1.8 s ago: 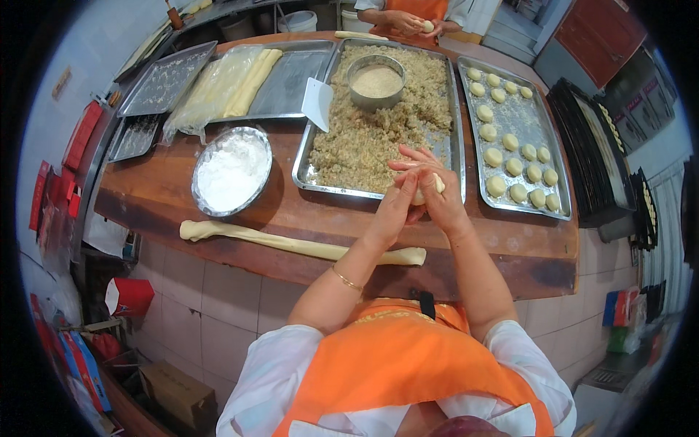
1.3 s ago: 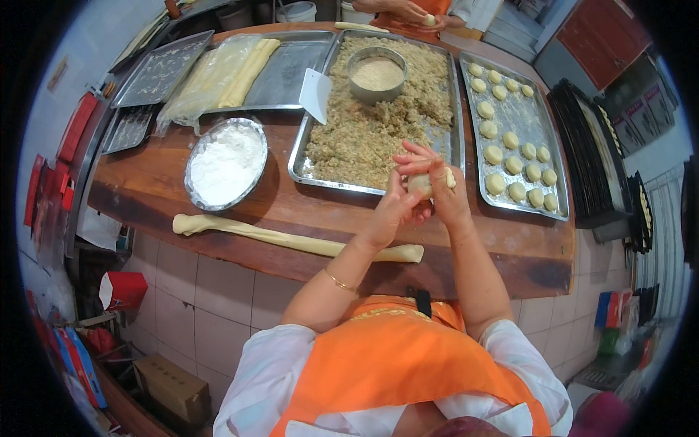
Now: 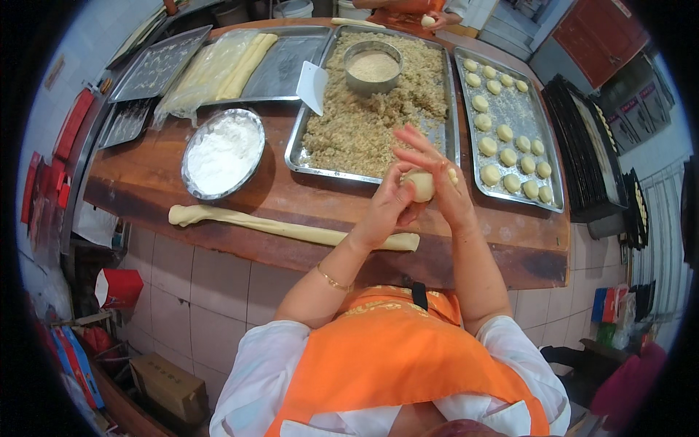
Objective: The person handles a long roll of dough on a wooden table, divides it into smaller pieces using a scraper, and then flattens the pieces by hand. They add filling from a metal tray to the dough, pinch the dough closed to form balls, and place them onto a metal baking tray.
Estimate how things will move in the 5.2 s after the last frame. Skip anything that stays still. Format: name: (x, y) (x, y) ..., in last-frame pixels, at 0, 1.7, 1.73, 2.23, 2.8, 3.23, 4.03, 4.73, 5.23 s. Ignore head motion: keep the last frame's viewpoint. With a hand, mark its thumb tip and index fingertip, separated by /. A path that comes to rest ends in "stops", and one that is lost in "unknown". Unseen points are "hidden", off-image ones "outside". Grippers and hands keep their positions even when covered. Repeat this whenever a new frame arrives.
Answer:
filled dough ball: (418, 186) (401, 186) (401, 186) (409, 188) (437, 213) (433, 234) (439, 224) (444, 216) (519, 130)
small dough scrap: hidden hidden hidden hidden (483, 197) (459, 245) stops
left hand: (406, 174)/(426, 175) (380, 173)/(407, 175) (380, 174)/(407, 177) (396, 173)/(417, 169) (446, 230)/(449, 204) (438, 237)/(441, 217) (452, 220)/(457, 196) (430, 194)/(443, 199) (413, 201)/(418, 197)
right hand: (444, 157)/(393, 162) (425, 189)/(428, 180) (426, 190)/(429, 181) (428, 192)/(433, 187) (476, 208)/(479, 204) (471, 244)/(475, 230) (481, 245)/(484, 235) (435, 234)/(449, 196) (512, 134)/(521, 122)

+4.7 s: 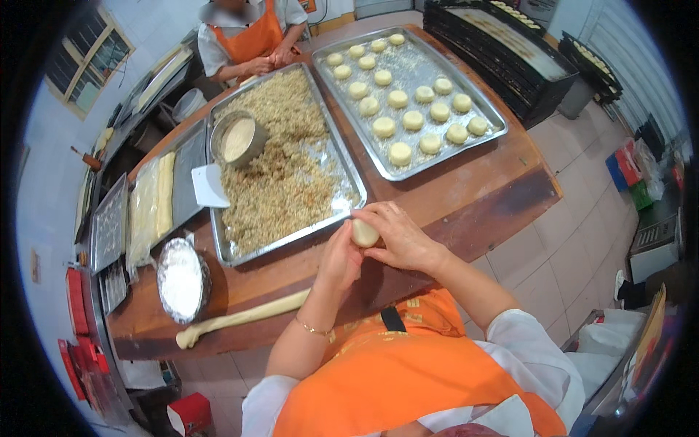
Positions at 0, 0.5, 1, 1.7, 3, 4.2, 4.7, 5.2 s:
filled dough ball: (365, 232) (413, 83) (393, 77) stops
filled dough piece: hidden hidden hidden hidden (392, 239) (367, 270) (370, 274) (372, 277)
left hand: (344, 218)/(364, 212) (324, 240)/(331, 230) (304, 252)/(309, 243) (330, 298)/(323, 281) (358, 265)/(356, 249) (364, 282)/(369, 275) (402, 262)/(399, 225) (403, 244)/(403, 210)
right hand: (370, 251)/(357, 212) (410, 94)/(413, 75) (414, 69)/(414, 54) (360, 272)/(351, 258) (397, 239)/(387, 227) (383, 254)/(383, 249) (411, 233)/(408, 228) (407, 226)/(404, 221)

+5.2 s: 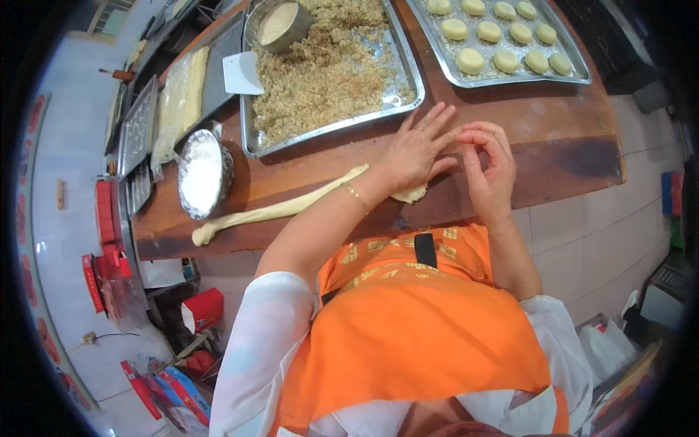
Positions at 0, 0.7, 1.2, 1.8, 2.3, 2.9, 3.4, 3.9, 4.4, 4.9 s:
filled dough piece: (412, 193) hidden hidden hidden hidden hidden (421, 182) (348, 117) (339, 95) (334, 90)
left hand: (454, 164)/(462, 127) (457, 182)/(454, 143) (461, 182)/(458, 143) (459, 180)/(456, 143) (456, 178)/(452, 144) (449, 182)/(446, 148) (420, 182)/(413, 172) (333, 107)/(348, 96) (327, 84)/(341, 76) (334, 84)/(340, 77)
right hand: (466, 145)/(464, 137) (399, 95)/(390, 78) (353, 102)/(345, 80) (341, 54)/(352, 62) (355, 36)/(352, 49) (367, 32)/(352, 41) (370, 28)/(373, 57) (362, 60)/(372, 65) (345, 96)/(323, 79) (341, 96)/(337, 85)

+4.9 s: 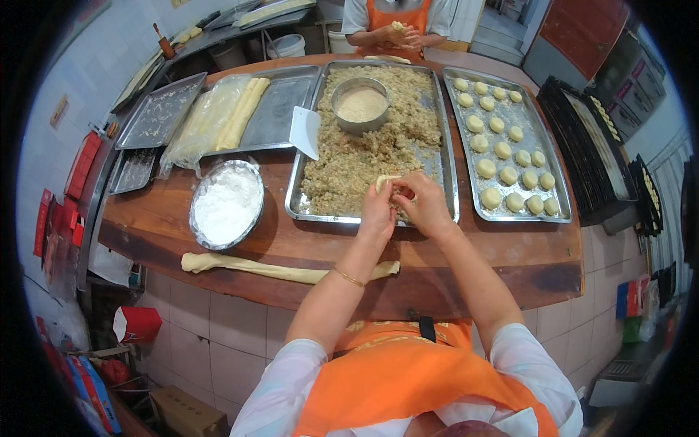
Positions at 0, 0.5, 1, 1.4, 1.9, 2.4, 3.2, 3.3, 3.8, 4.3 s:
filled dough piece: (388, 186) (388, 183) (397, 192) (393, 191) (397, 197) (398, 195) (397, 194) (401, 196) (403, 200) (405, 203)
left hand: (385, 179)/(392, 175) (369, 163)/(396, 161) (382, 167)/(396, 169) (375, 173)/(390, 173) (378, 179)/(394, 181) (384, 181)/(394, 179) (376, 180)/(401, 180) (381, 184)/(403, 179) (386, 187)/(403, 178) (385, 196)/(412, 190)
right hand: (396, 195)/(397, 184) (393, 185)/(393, 174) (400, 191)/(392, 165) (418, 171)/(418, 161) (388, 207)/(389, 170) (392, 198)/(385, 172) (392, 223)/(389, 174) (394, 220)/(391, 175) (387, 202)/(386, 166) (387, 200)/(381, 167)

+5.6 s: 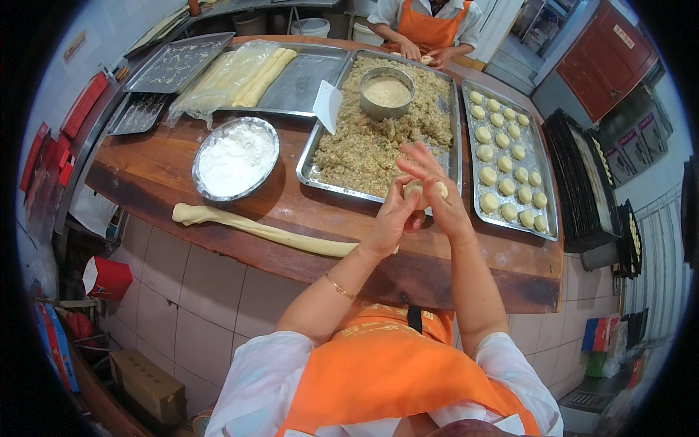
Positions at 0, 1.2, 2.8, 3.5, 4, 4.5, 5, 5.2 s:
filled dough piece: (417, 192) (417, 201) (414, 205) (425, 270) (423, 267) (421, 265) (419, 264) (418, 247)
left hand: (401, 179)/(426, 185) (413, 190)/(423, 192) (402, 187)/(423, 192) (427, 278)/(433, 258) (449, 250)/(450, 231) (443, 254)/(454, 229) (422, 274)/(432, 247) (416, 237)/(424, 236)
right hand: (431, 169)/(401, 165) (417, 178)/(406, 184) (428, 205)/(433, 198) (441, 264)/(440, 258) (475, 253)/(478, 237) (471, 259)/(473, 247) (463, 260)/(464, 249) (438, 266)/(448, 238)

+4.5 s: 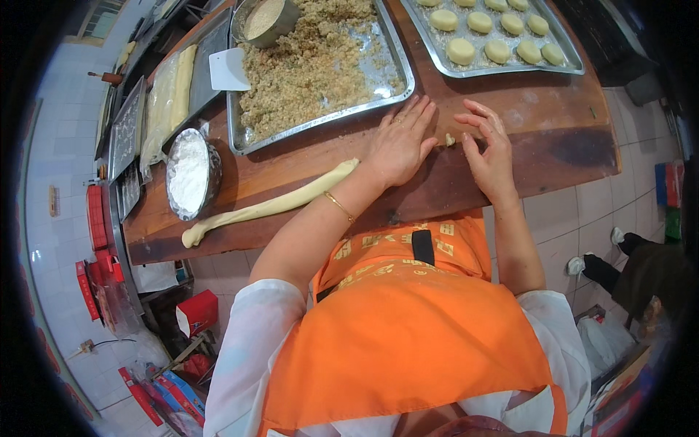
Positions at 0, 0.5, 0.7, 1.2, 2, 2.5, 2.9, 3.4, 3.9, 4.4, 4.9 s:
filled dough piece: (405, 168) (405, 165) (390, 149) (437, 57) outside outside stops
left hand: (432, 140)/(431, 104) (413, 177)/(410, 139) (376, 140)/(393, 131) (357, 92)/(379, 77) (306, 114)/(328, 111) (302, 119)/(320, 113) (315, 159)/(317, 143) (294, 196)/(293, 183) (293, 176)/(295, 166) (330, 206)/(316, 172) (335, 194)/(326, 177)
right hand: (466, 135)/(461, 118) (455, 141)/(448, 125) (418, 164)/(410, 125) (438, 73)/(439, 36) outside outside (488, 10)/(482, 3) (506, 3)/outside (518, 4)/outside (442, 81)/(431, 81) (345, 187)/(338, 168)

